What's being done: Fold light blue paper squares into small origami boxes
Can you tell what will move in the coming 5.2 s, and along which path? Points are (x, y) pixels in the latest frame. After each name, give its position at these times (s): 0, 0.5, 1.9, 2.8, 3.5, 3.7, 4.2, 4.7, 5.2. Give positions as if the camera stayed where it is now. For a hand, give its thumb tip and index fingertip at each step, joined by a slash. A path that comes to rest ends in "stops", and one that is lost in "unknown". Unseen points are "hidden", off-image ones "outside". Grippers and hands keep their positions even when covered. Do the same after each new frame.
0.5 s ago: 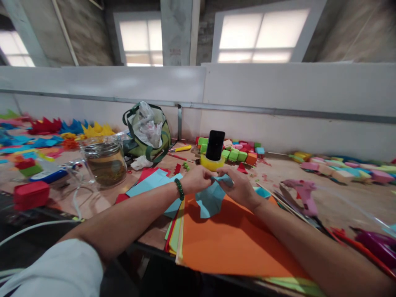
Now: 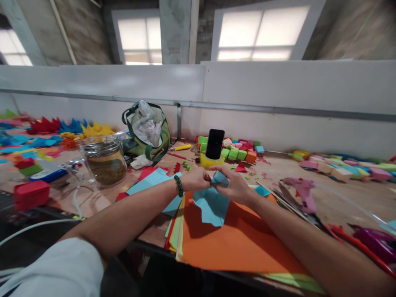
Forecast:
creased light blue paper square: (213, 200) (215, 193) (212, 180) (215, 183) (215, 189) (215, 195) (214, 196) (210, 189) (208, 188)
right hand: (217, 184)/(211, 170) (218, 170)/(220, 162) (218, 173)/(219, 173) (219, 178)/(221, 176) (221, 180)/(219, 178) (216, 182)/(216, 180) (215, 179)/(217, 179) (215, 178)/(220, 178) (220, 170)/(218, 170)

